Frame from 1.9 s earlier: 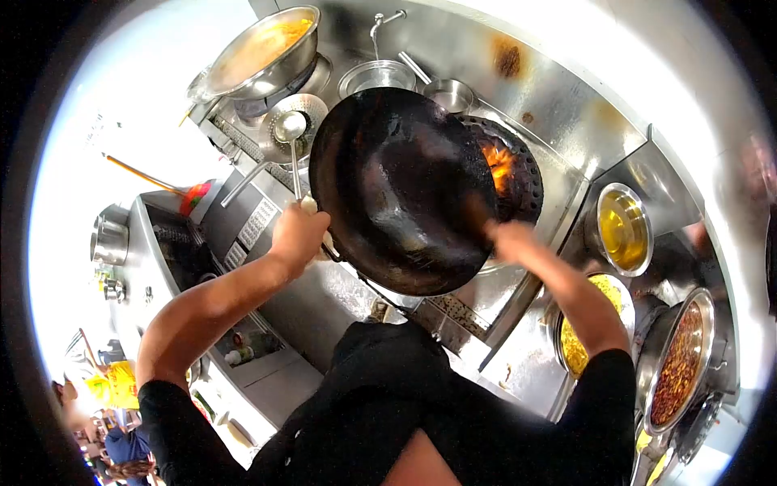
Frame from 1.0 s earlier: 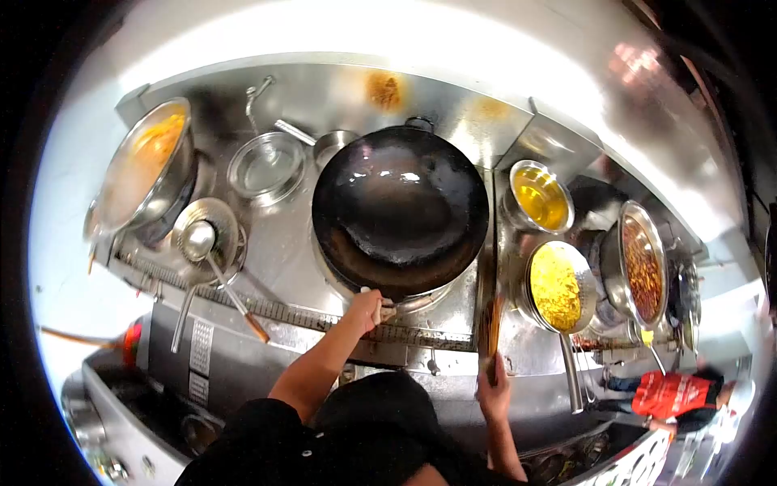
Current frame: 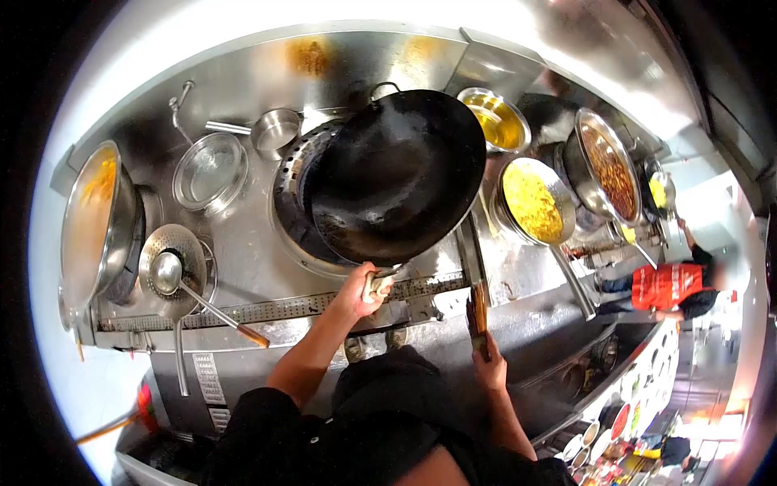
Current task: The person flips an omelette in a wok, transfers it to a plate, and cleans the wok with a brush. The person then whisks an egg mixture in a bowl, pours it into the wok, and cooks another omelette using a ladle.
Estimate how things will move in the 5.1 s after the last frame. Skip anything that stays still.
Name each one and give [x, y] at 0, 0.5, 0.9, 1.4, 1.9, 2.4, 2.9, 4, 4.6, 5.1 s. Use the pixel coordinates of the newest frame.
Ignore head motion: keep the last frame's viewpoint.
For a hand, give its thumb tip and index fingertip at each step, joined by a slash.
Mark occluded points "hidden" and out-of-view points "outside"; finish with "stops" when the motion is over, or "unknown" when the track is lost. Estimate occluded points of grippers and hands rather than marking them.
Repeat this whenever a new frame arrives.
black wok: [396, 180] [409, 204] [374, 230] [367, 209] [331, 193] [328, 185] [328, 187] [343, 202] [385, 332] [387, 428]
bamboo wok brush: [478, 321] [481, 312] [487, 300] [442, 252] [427, 234] [467, 268] [480, 278] [377, 225] [466, 208] hidden
white cloth: [376, 287] [382, 302] [370, 303] [349, 290] [351, 284] [362, 267] [367, 266] [369, 275] [404, 393] [402, 457]
left hand: [375, 266]/[388, 276] [383, 280]/[398, 289] [367, 284]/[376, 291] [350, 274]/[349, 281] [360, 276]/[353, 278] [371, 262]/[343, 271] [375, 260]/[351, 269] [382, 267]/[371, 275] [407, 389]/[414, 390] [396, 459]/[398, 443]
right hand: [477, 352]/[490, 331] [479, 341]/[488, 321] [487, 326]/[493, 307] [454, 294]/[460, 261] [437, 273]/[441, 242] [480, 305]/[483, 276] [494, 312]/[496, 285] [412, 249]/[401, 218] [467, 235]/[472, 208] [439, 357]/[435, 346]

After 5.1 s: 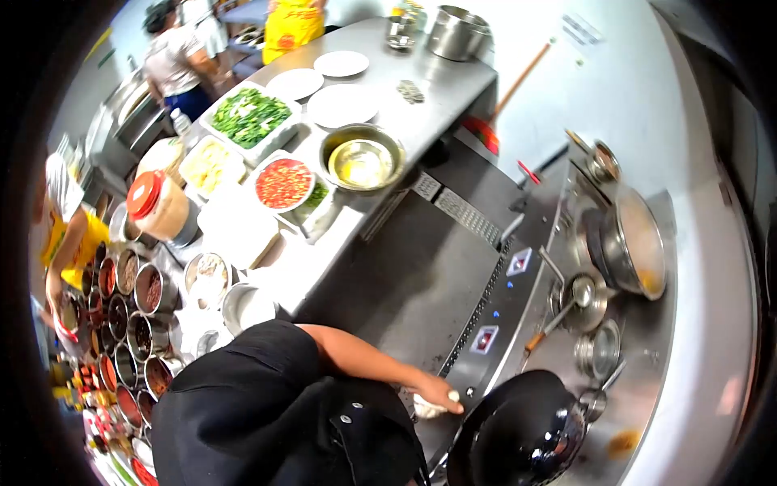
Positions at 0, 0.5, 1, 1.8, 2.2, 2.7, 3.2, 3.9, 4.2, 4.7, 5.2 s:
white cloth: [432, 403] [357, 238] [351, 201] [341, 183] [338, 172] [338, 174] [342, 184] [355, 218] [350, 233] [404, 280] [455, 407]
small steel bowl: [361, 164] [361, 164] [355, 166] [360, 122] [366, 136] [366, 154] [371, 139] [369, 131] [370, 146] [443, 176] [549, 395]
left hand: [461, 412]/[443, 407] [359, 225]/[360, 228] [349, 185]/[347, 196] [348, 177]/[337, 186] [346, 168]/[336, 176] [347, 169]/[340, 177] [348, 178]/[345, 186] [355, 206]/[356, 210] [354, 224]/[355, 225] [410, 274]/[414, 277] [470, 402]/[464, 409]
right hand: [426, 451]/[431, 450] [389, 181]/[393, 172] [368, 139]/[369, 138] [382, 113]/[383, 112] [383, 120]/[383, 117] [381, 135]/[384, 133] [394, 128]/[398, 129] [396, 136]/[399, 137] [394, 154]/[397, 155] [465, 200]/[467, 205] [555, 425]/[553, 430]

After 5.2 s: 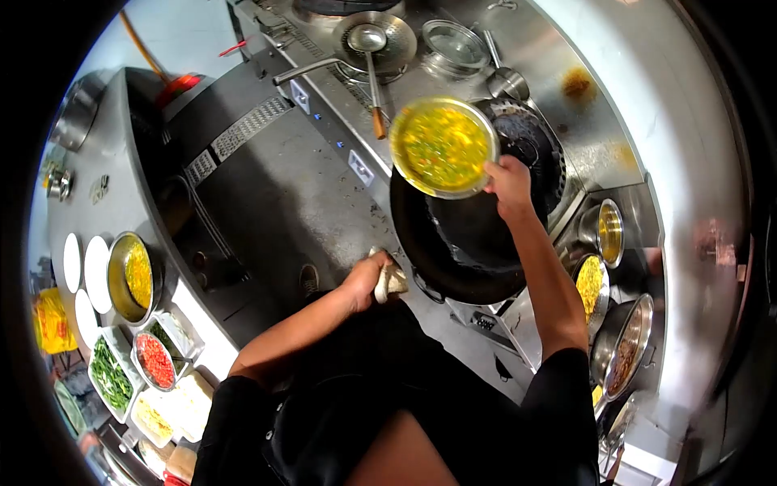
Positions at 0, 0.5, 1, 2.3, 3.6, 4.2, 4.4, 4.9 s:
black wok: [467, 225] [475, 208] [470, 204] [467, 207] [464, 195] stops
white cloth: [387, 277] [409, 264] [405, 259] [405, 261] [375, 278] [216, 318] [206, 338] [207, 347]
small steel bowl: [443, 147] [491, 222] [494, 222] [503, 214] [506, 216] [213, 183] [131, 244] [106, 287]
left hand: [389, 258]/[397, 265] [422, 269]/[414, 267] [417, 267]/[408, 267] [418, 270]/[410, 269] [379, 252]/[382, 265] [207, 304]/[215, 302] [193, 328]/[202, 321] [199, 347]/[201, 335]
right hand: [485, 164]/[491, 172] [514, 241]/[517, 246] [518, 242]/[520, 246] [528, 229]/[529, 234] [525, 236]/[525, 243] [251, 165]/[255, 166] [145, 222]/[147, 221] [103, 269]/[103, 265]

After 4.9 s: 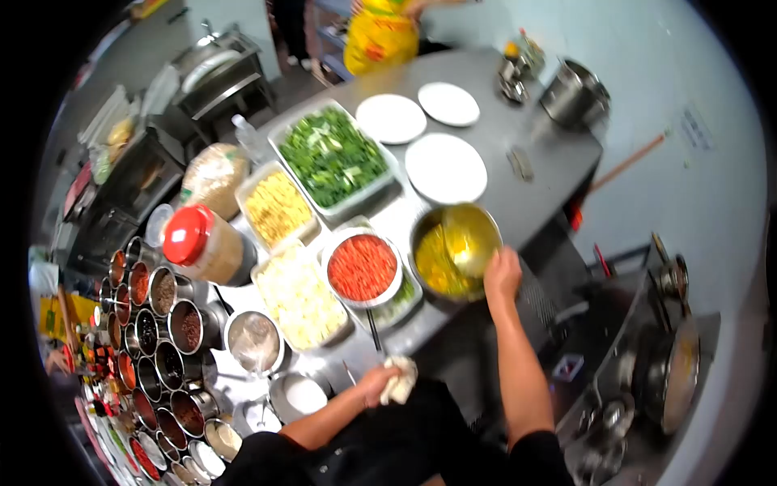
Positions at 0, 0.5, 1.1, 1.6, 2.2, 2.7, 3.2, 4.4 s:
white cloth: [399, 379] [466, 369] outside outside outside [439, 471] hidden [425, 347]
small steel bowl: [471, 241] [458, 258] stops
long-handled perforated steel strainer: outside outside outside outside outside hidden hidden [453, 150]
cooked yellow omelette: outside outside outside outside outside hidden hidden [447, 158]
left hand: [402, 372]/[409, 368] [481, 351]/[492, 359] outside outside outside [458, 477]/[449, 477] unknown
right hand: [497, 253]/[500, 252] [463, 381]/[470, 364] outside outside outside outside unknown

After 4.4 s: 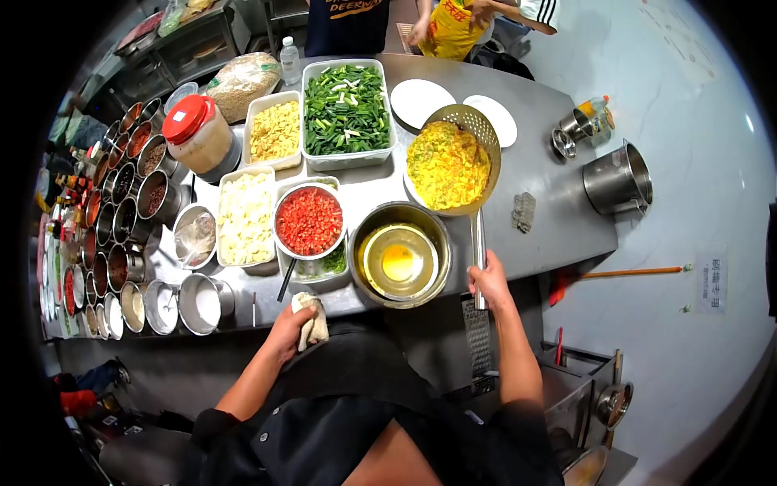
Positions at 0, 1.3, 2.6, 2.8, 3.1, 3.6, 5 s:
white cloth: [311, 321] [336, 317] [326, 431] [326, 443] [395, 390] [463, 301] [600, 407]
long-handled perforated steel strainer: [454, 160] [569, 236] hidden hidden hidden hidden hidden
grey patterned rag: [523, 211] [523, 211] [523, 211] [523, 211] [523, 211] [523, 211] outside
left hand: [313, 308]/[316, 306] [346, 310]/[350, 309] unknown
right hand: [471, 270]/[474, 259] [504, 331]/[506, 317] unknown

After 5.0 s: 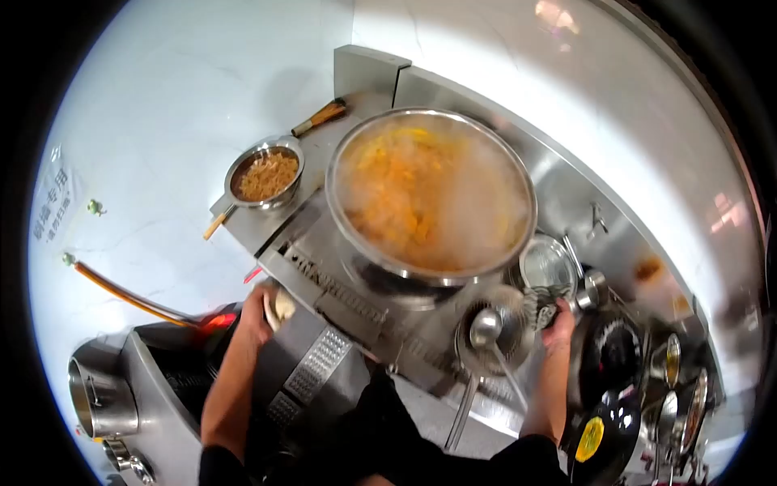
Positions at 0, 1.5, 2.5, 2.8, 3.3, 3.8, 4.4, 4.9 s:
white cloth: [279, 307] [264, 251] outside outside outside outside outside outside
grey patterned rag: [544, 305] hidden [203, 364] [187, 373] [165, 385] [149, 395] outside outside
large steel basin of pumpkin stew: [431, 194] [387, 255] [207, 474] outside outside outside stops
left hand: [268, 285]/[281, 287] [280, 246]/[275, 250] outside outside outside outside outside outside
right hand: [558, 297]/[551, 291] [525, 217]/[517, 224] [171, 381]/[180, 384] [126, 416]/[134, 417] [127, 416]/[131, 416] [128, 415]/[132, 418] outside outside

